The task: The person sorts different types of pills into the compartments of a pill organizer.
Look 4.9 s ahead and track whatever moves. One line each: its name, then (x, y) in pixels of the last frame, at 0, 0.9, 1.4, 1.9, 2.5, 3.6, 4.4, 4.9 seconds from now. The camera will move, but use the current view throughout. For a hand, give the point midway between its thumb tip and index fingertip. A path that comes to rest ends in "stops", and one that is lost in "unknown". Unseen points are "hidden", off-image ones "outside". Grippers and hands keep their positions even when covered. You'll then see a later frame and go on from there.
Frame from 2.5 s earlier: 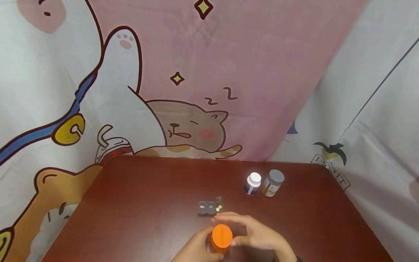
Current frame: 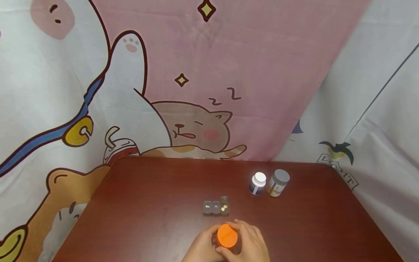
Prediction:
orange pill bottle: (225, 243) (225, 243) (224, 240) (285, 214) (298, 191) stops
orange bottle cap: (227, 235) (227, 235) (226, 234) (291, 207) (304, 183) stops
left hand: (231, 244) (230, 246) (230, 243) (220, 236) (215, 230) (210, 211) stops
right hand: (221, 240) (221, 240) (218, 238) (284, 206) (303, 182) (226, 205) (220, 213) (220, 220)

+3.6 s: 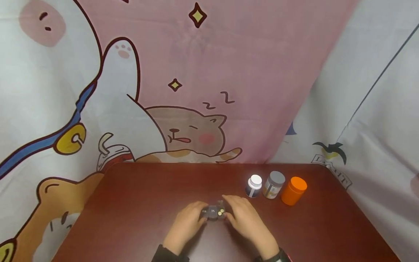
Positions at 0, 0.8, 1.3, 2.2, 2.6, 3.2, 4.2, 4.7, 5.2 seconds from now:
gray labeled pill bottle: (273, 186) (273, 186) (273, 186) (273, 186) (273, 186) (269, 190) (261, 208) (219, 238) (217, 234)
gray bottle cap: (277, 178) (277, 178) (277, 178) (277, 178) (277, 178) hidden (266, 198) (222, 230) (219, 227)
left hand: (206, 215) (207, 216) (207, 215) (207, 215) (206, 216) (203, 214) (211, 213) (227, 237) (224, 238)
right hand: (222, 209) (216, 217) (217, 224) (215, 217) (210, 201) (259, 180) (260, 201) (216, 236) (213, 230)

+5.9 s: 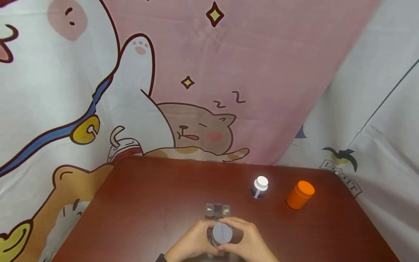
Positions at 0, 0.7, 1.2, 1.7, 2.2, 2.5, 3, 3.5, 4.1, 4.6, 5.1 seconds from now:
right hand: (218, 237) (225, 240) (226, 244) (220, 243) (223, 241) (226, 239) (218, 242) (219, 244) (229, 240) (220, 239) (230, 240)

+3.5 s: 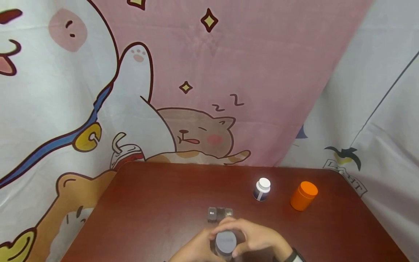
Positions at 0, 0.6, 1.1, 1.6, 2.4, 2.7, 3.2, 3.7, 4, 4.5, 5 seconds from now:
gray bottle cap: (227, 242) (226, 241) (226, 241) (226, 240) (226, 241) (226, 241) (226, 241) (226, 238) (243, 237) (278, 246) (291, 255)
right hand: (220, 248) (231, 243) (222, 242) (233, 243) (220, 245) (220, 244) (218, 245) (220, 248) (238, 243) (276, 251) outside

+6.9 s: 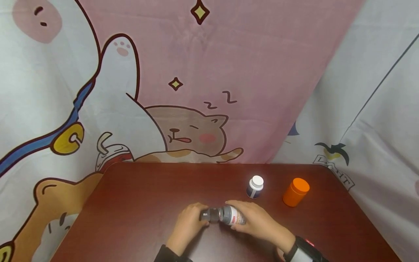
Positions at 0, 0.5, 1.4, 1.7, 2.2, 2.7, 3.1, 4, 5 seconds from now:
gray labeled pill bottle: (234, 215) (228, 212) (224, 210) (223, 210) (223, 210) (224, 209) (229, 212) (222, 247) (220, 250)
left hand: (207, 219) (207, 219) (207, 220) (207, 219) (206, 219) (207, 218) (207, 219) (207, 219) (211, 253)
right hand: (229, 218) (224, 213) (223, 214) (221, 212) (221, 212) (221, 212) (228, 215) (216, 249) (238, 249)

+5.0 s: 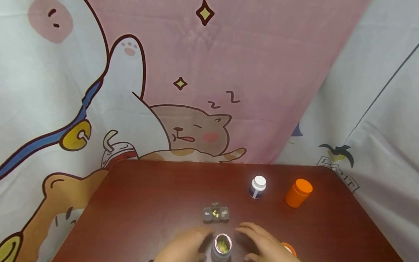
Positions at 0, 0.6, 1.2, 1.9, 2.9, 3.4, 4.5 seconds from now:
gray bottle cap: (289, 250) (284, 253) (277, 244) (234, 231) (224, 244) stops
left hand: (212, 250) (228, 259) (227, 260) (232, 255) stops
right hand: (239, 247) (274, 251) (269, 238) (240, 238) (222, 246) (223, 246) (222, 241)

